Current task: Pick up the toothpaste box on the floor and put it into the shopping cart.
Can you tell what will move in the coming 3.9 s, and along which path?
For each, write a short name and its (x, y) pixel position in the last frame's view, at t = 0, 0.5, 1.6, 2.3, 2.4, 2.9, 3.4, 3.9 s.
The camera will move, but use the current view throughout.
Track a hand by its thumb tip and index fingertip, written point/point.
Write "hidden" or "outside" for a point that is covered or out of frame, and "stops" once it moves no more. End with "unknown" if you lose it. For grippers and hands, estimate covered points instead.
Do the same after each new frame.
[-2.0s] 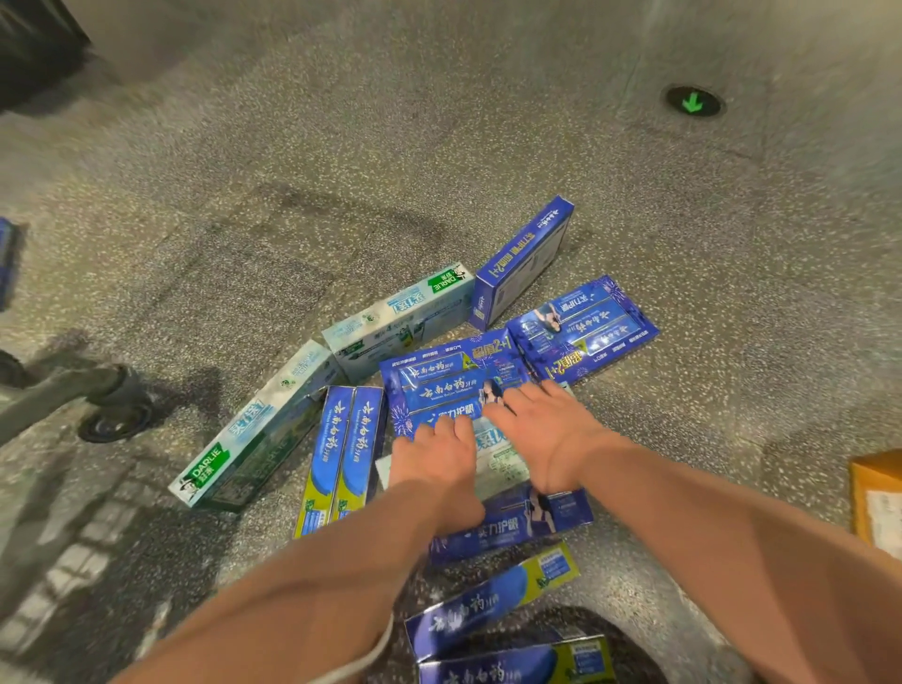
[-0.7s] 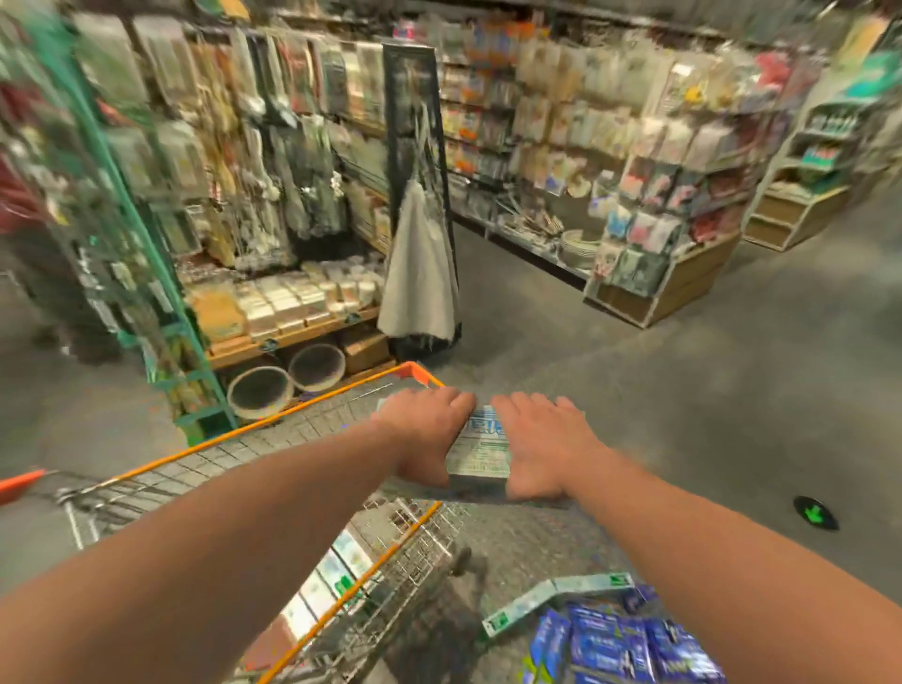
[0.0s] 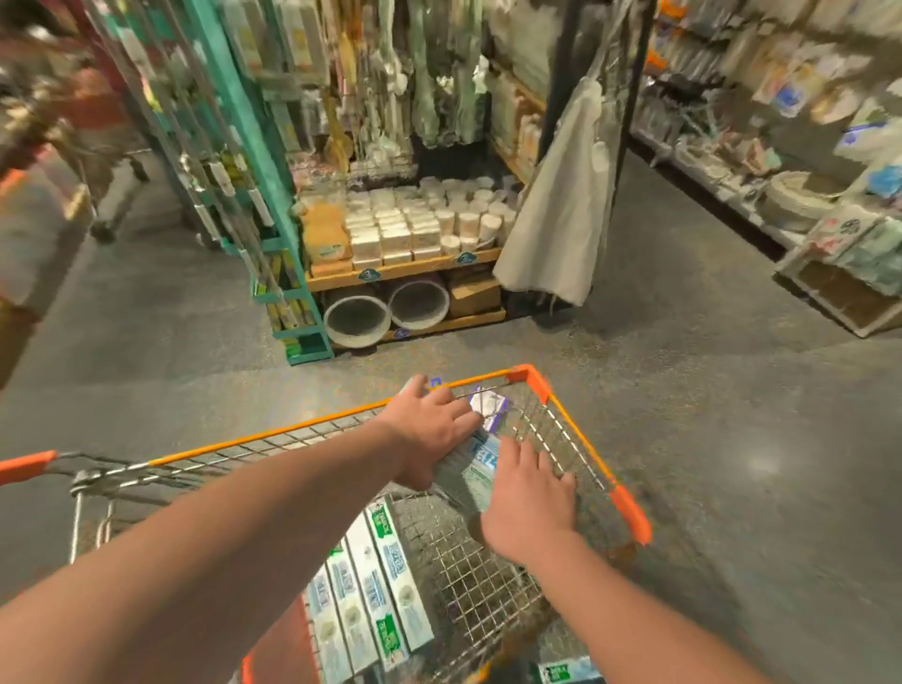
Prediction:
pale green Darlie toothpaste box: (472, 472) (449, 520) (423, 555) (427, 577) stops
left hand: (429, 475)/(471, 419) (418, 509)/(454, 494) (411, 557)/(447, 521) (470, 551)/(478, 499) (500, 579)/(514, 509) outside outside outside
right hand: (486, 500)/(506, 440) (465, 522)/(473, 517) (438, 571)/(448, 540) (480, 569)/(528, 533) (514, 605)/(567, 560) outside outside outside

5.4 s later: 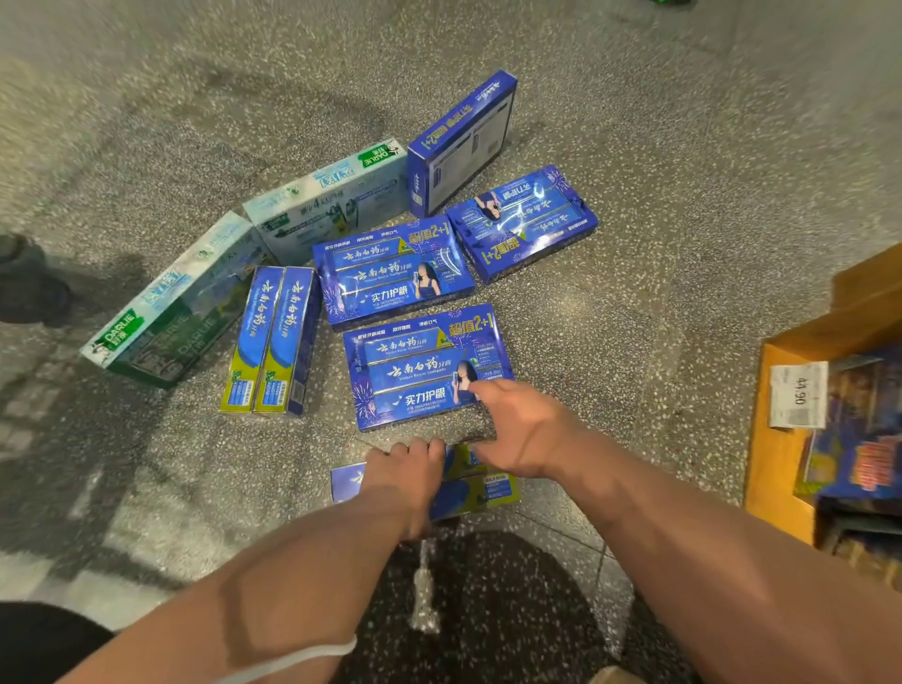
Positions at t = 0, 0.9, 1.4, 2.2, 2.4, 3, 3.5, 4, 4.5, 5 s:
pair of blue and lime toothpaste boxes: (440, 485) (444, 432) (280, 335) hidden hidden hidden hidden outside outside outside
left hand: (418, 524)/(426, 454) (426, 467)/(417, 397) outside/(65, 152) unknown
right hand: (472, 444)/(470, 382) (473, 419)/(461, 379) (310, 390)/(335, 126) unknown

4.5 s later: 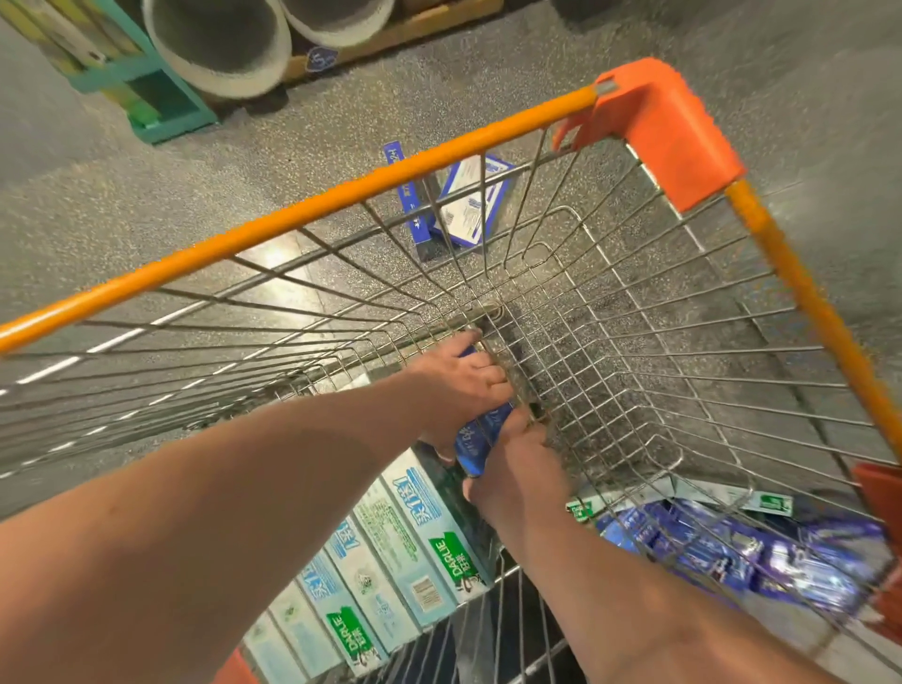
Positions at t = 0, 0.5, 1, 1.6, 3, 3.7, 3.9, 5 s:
pair of blue and lime toothpaste boxes: (630, 531) (630, 531) (630, 531) (630, 531) (630, 531) (631, 535) (627, 532) outside
left hand: (459, 463)/(504, 393) (450, 449)/(510, 398) (463, 432)/(488, 389) unknown
right hand: (467, 484)/(520, 410) (500, 469)/(514, 432) (531, 479)/(553, 433) unknown

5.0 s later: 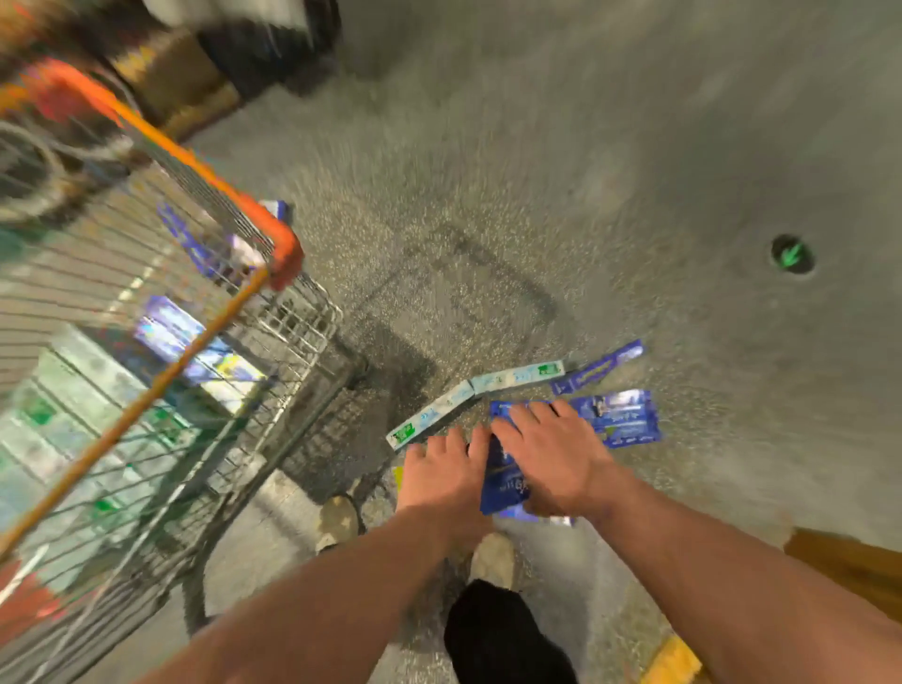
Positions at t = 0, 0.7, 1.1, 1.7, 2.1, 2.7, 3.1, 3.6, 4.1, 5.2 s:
pair of blue and lime toothpaste boxes: (499, 477) (316, 263) (52, 170) (200, 279) (250, 313) (246, 321) (242, 324) (220, 317) (230, 317) (230, 317)
left hand: (493, 504)/(478, 420) (199, 392)/(146, 152) outside (116, 287)/(160, 206) (198, 310)/(234, 262) (199, 335)/(252, 279) (201, 334)/(250, 284) (196, 310)/(234, 273) (130, 279)/(138, 242) (554, 434)/(550, 365)
right hand: (530, 501)/(511, 439) (293, 365)/(237, 142) outside (152, 292)/(180, 233) (228, 330)/(248, 286) (211, 333)/(259, 293) (208, 346)/(254, 294) (212, 321)/(223, 305) (136, 310)/(170, 264) (602, 434)/(626, 396)

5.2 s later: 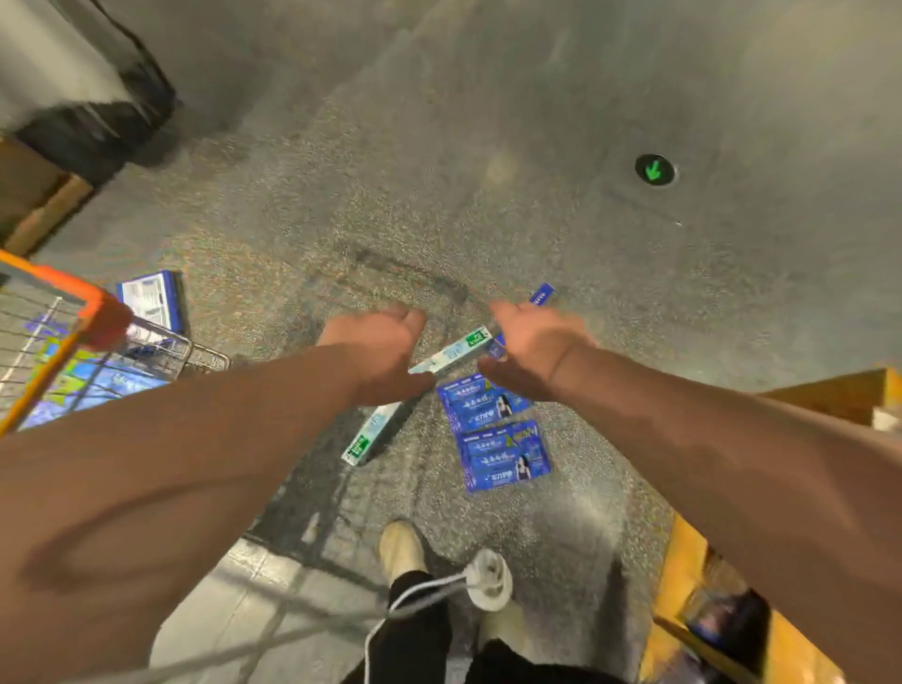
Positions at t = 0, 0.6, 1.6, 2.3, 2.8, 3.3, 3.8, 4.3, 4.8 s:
pale green Darlie toothpaste box: (371, 430) (371, 430) (382, 400) (382, 388) (385, 381) (397, 371) (405, 366) (404, 365) (384, 344)
pale green Darlie toothpaste box: (451, 353) (451, 353) (449, 357) (431, 364) (422, 373) (419, 378) (416, 380) (414, 380) (399, 367)
left hand: (439, 371)/(419, 312) (422, 371)/(399, 340) (386, 405)/(376, 386) (415, 392)/(390, 369) (419, 398)/(394, 358) (407, 399)/(396, 358) (412, 395)/(387, 366) (408, 393)/(388, 364) (387, 382)/(358, 344)
right hand: (481, 354)/(496, 315) (456, 348)/(448, 329) (448, 364)/(429, 359) (435, 372)/(391, 358) (436, 369)/(400, 349) (432, 382)/(407, 342) (429, 385)/(406, 348) (429, 383)/(405, 354) (415, 374)/(385, 323)

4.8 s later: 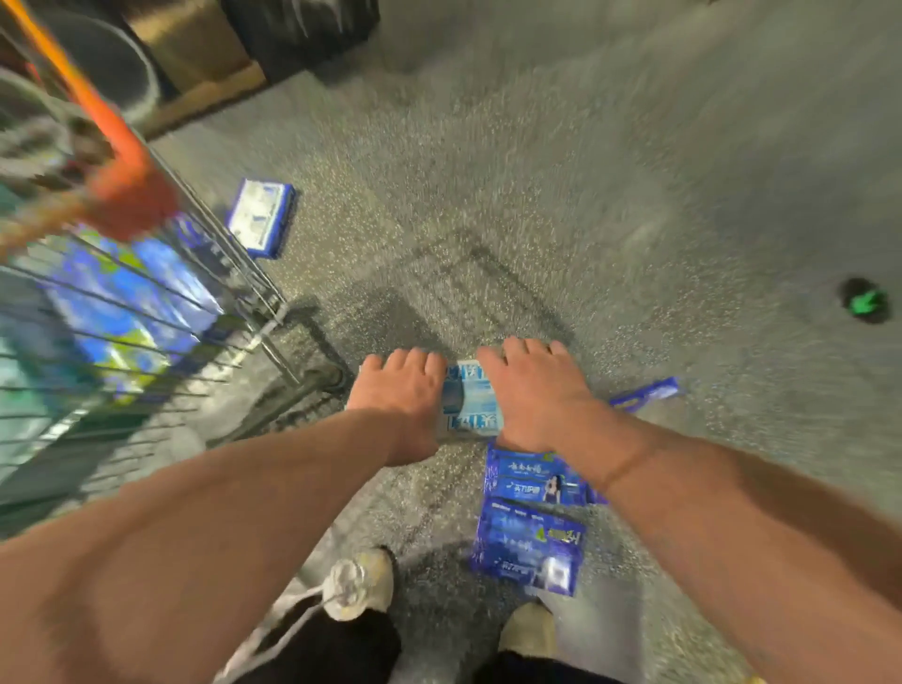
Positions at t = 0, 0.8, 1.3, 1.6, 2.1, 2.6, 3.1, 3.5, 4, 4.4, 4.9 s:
pair of blue and lime toothpaste boxes: (106, 324) (106, 324) (106, 324) (106, 324) (106, 324) (106, 324) (106, 324) (106, 324) (106, 324) (106, 324) (89, 290)
pale green Darlie toothpaste box: (468, 377) hidden hidden outside (68, 156) (138, 184) (151, 189) (178, 179) (185, 193) stops
pale green Darlie toothpaste box: (472, 416) hidden hidden outside (30, 177) (102, 200) (111, 204) (136, 214) (119, 216) (78, 241) (33, 291)

